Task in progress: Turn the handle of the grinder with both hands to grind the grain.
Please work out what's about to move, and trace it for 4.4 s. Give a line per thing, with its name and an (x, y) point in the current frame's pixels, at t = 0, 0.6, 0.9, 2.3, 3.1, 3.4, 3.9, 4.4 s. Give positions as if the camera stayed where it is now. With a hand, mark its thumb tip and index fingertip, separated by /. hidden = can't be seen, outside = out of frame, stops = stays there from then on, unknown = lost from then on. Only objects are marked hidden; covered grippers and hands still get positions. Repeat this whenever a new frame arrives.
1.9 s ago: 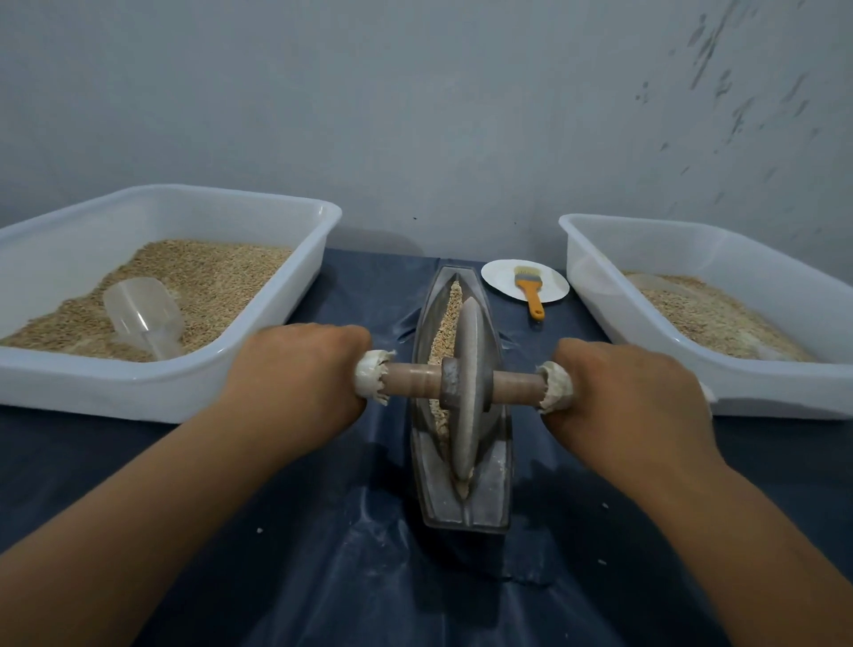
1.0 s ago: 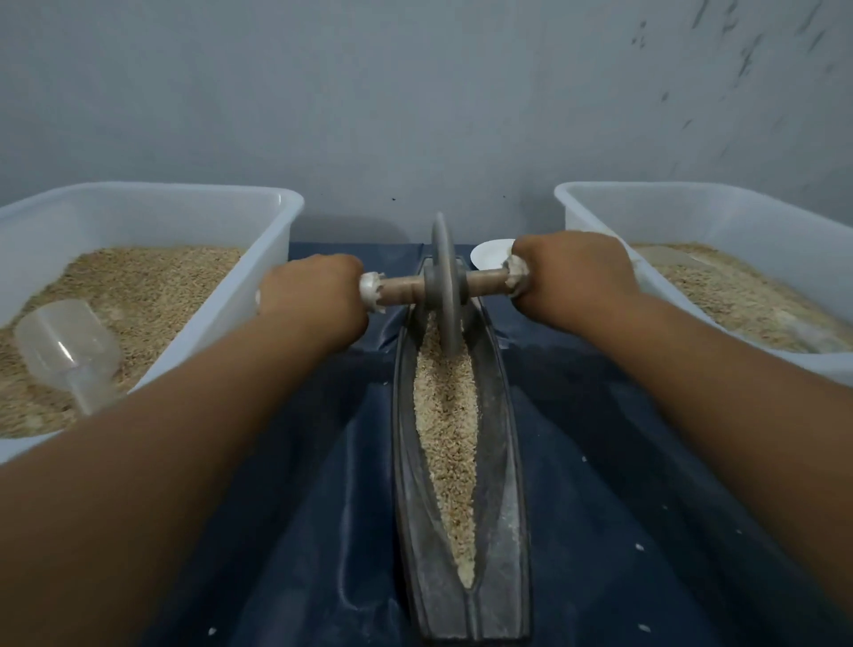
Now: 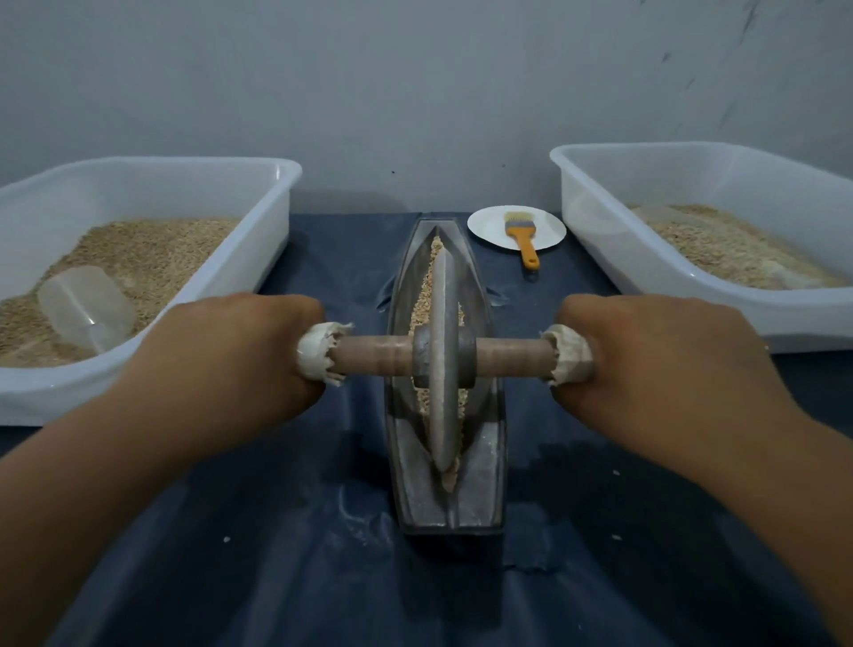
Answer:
metal grinding wheel with wooden axle handles: (445, 356) (445, 255) (443, 275) (442, 248) (444, 303) (446, 317) (443, 335) (450, 355)
left hand: (317, 369)/(295, 359) (345, 268)/(340, 259) (338, 284)/(333, 278) (341, 258)/(337, 256) (333, 307)/(321, 307) (332, 317)/(320, 318) (323, 337)/(308, 333) (305, 368)/(288, 360)
right hand: (555, 371)/(582, 362) (526, 257)/(535, 257) (531, 277)/(540, 272) (530, 250)/(535, 246) (534, 301)/(548, 298) (544, 320)/(558, 313) (549, 333)/(576, 331) (556, 360)/(590, 353)

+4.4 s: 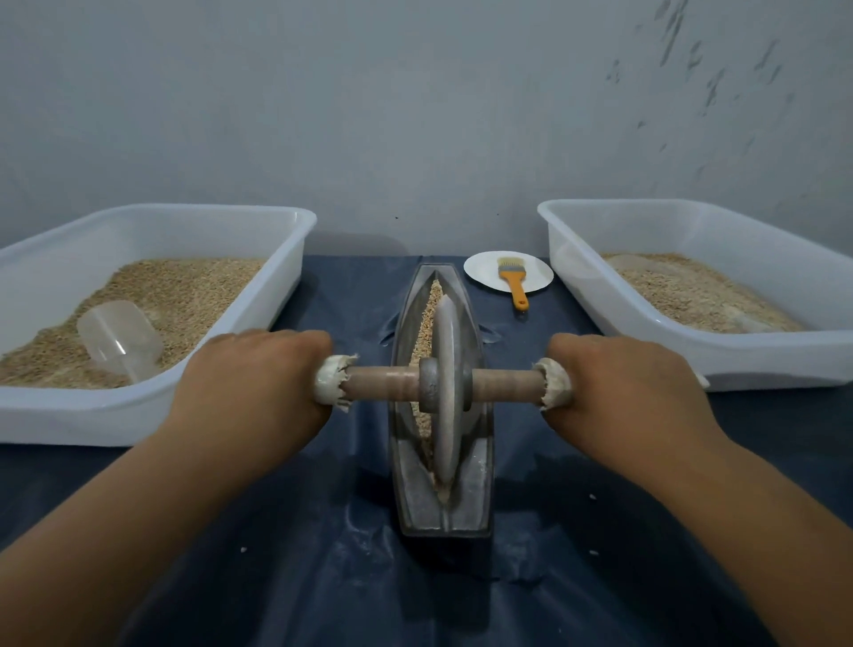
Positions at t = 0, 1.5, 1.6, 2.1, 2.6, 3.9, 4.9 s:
metal grinding wheel with wooden axle handles: (446, 386) (443, 327) (443, 333) (436, 360) (444, 388) (445, 303) (444, 378)
left hand: (317, 395)/(305, 387) (359, 330)/(360, 326) (358, 337)/(358, 334) (346, 368)/(342, 364) (342, 385)/(326, 384) (361, 309)/(363, 304) (333, 382)/(325, 377)
right hand: (539, 392)/(566, 385) (509, 332)/(514, 329) (509, 340)/(514, 335) (507, 356)/(520, 351) (527, 401)/(551, 386) (510, 309)/(515, 306) (527, 383)/(551, 380)

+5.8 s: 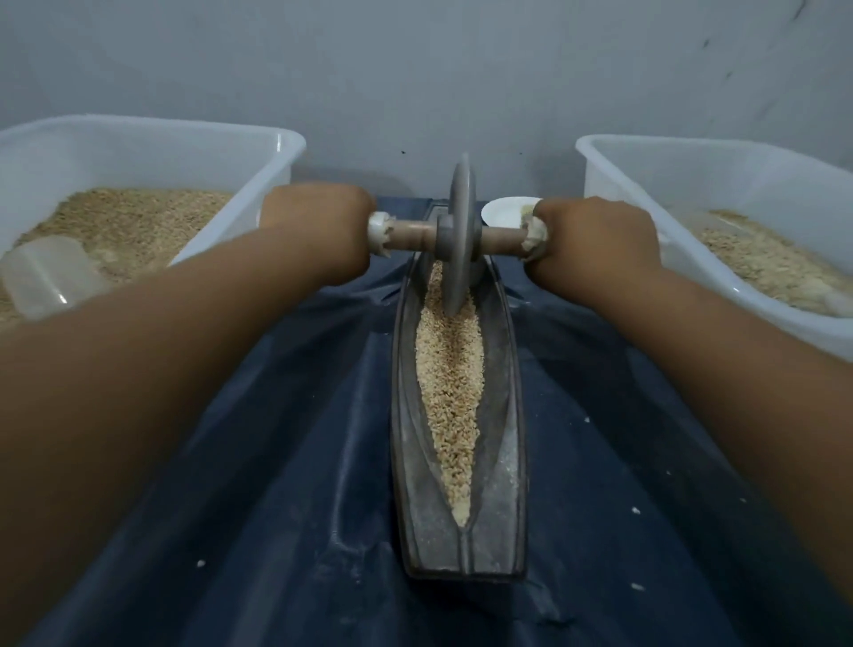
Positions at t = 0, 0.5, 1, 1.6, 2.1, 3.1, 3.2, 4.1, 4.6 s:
metal grinding wheel with wooden axle handles: (460, 237) (456, 318) (466, 363) (464, 304) (462, 229) (461, 340) (458, 355) (457, 234) (464, 270)
left hand: (352, 244)/(358, 236) (335, 326)/(328, 319) (317, 348)/(305, 343) (342, 305)/(340, 298) (361, 231)/(363, 221) (322, 333)/(315, 328) (313, 351)/(302, 344) (348, 249)/(349, 240) (344, 276)/(345, 270)
right hand: (546, 245)/(551, 243) (551, 327)/(572, 321) (573, 374)/(601, 368) (544, 315)/(566, 310) (546, 239)/(549, 237) (555, 348)/(578, 336) (564, 356)/(598, 353) (544, 244)/(538, 232) (548, 277)/(551, 272)

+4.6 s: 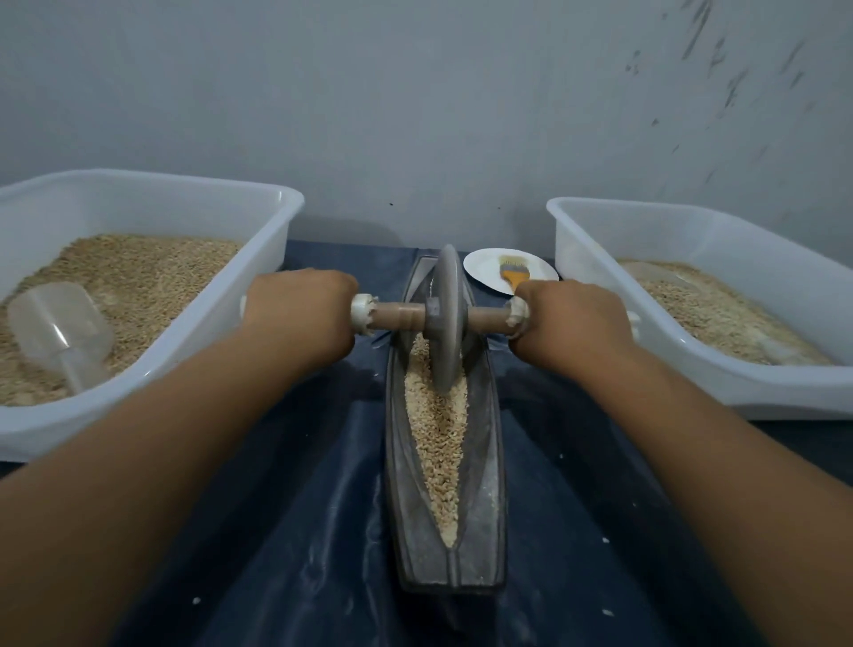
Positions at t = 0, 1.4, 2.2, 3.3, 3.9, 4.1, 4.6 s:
metal grinding wheel with wooden axle handles: (448, 317) (456, 394) (455, 410) (445, 284) (458, 358) (452, 390) (451, 387)
left hand: (338, 322)/(339, 317) (317, 368)/(311, 375) (297, 397)/(285, 400) (342, 273)/(345, 271) (329, 339)/(332, 336) (302, 384)/(308, 377) (317, 383)/(309, 372)
right hand: (524, 325)/(527, 321) (535, 402)/(557, 399) (557, 423)/(586, 427) (521, 291)/(522, 284) (528, 377)/(555, 371) (543, 410)/(567, 401) (534, 403)/(559, 392)

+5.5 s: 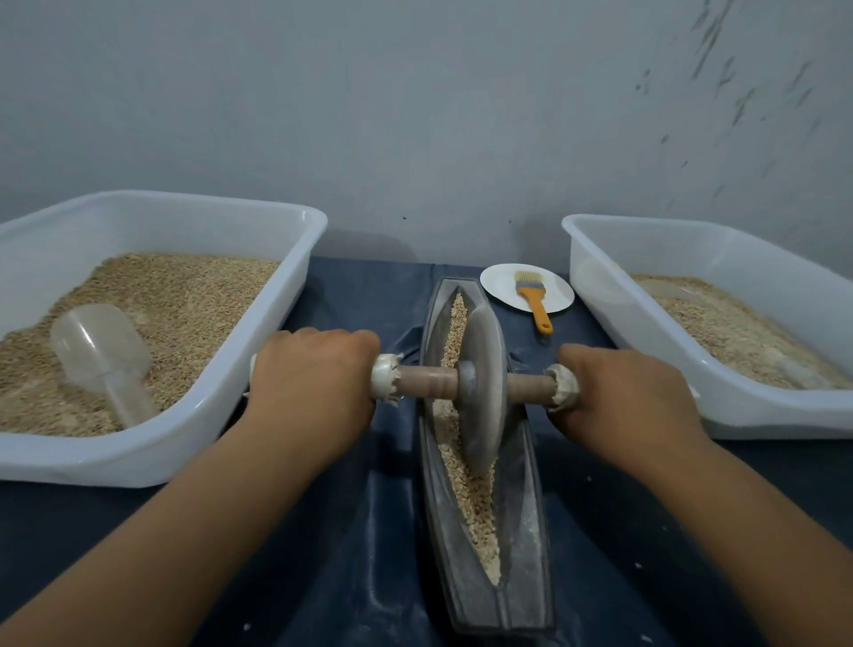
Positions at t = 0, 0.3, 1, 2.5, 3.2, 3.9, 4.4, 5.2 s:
metal grinding wheel with wooden axle handles: (481, 386) (497, 424) (487, 345) (494, 422) (482, 389) (480, 314) (477, 355) (486, 403)
left hand: (363, 375)/(359, 370) (354, 419)/(342, 411) (377, 340)/(379, 329) (363, 403)/(354, 395) (363, 382)/(359, 372) (385, 312)/(388, 298) (375, 347)/(373, 339) (359, 381)/(361, 382)
right hand: (552, 400)/(573, 391) (567, 441)/(586, 431) (543, 365)/(555, 364) (565, 434)/(589, 432) (555, 415)/(573, 407) (540, 326)/(547, 326) (549, 367)/(561, 367) (566, 417)/(585, 417)

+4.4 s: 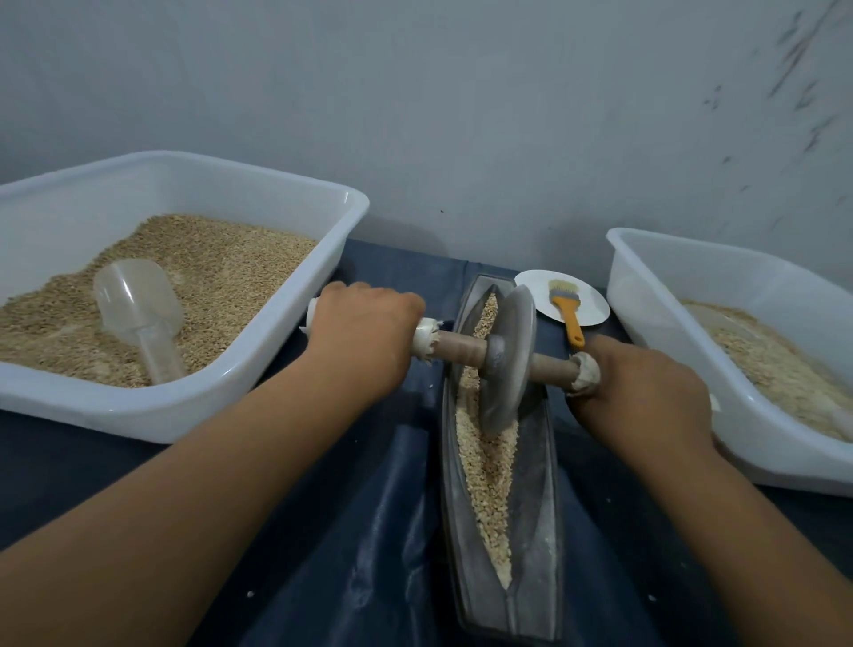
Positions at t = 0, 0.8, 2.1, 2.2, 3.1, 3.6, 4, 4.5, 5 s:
metal grinding wheel with wooden axle handles: (507, 359) (512, 409) (505, 344) (503, 328) (513, 422) (504, 407) (504, 339) (503, 411) (517, 448)
left hand: (403, 336)/(403, 328) (386, 369)/(388, 369) (400, 318)/(408, 312) (402, 309)/(409, 302) (381, 386)/(376, 385) (378, 380)/(378, 373) (400, 319)/(406, 308) (376, 382)/(375, 378) (348, 435)/(355, 419)
right hand: (579, 381)/(594, 383) (593, 435)/(615, 439) (572, 364)/(590, 361) (573, 348)/(586, 344) (599, 455)/(621, 449) (586, 437)/(615, 430) (571, 352)/(584, 351) (591, 437)/(620, 434) (624, 506)/(653, 494)

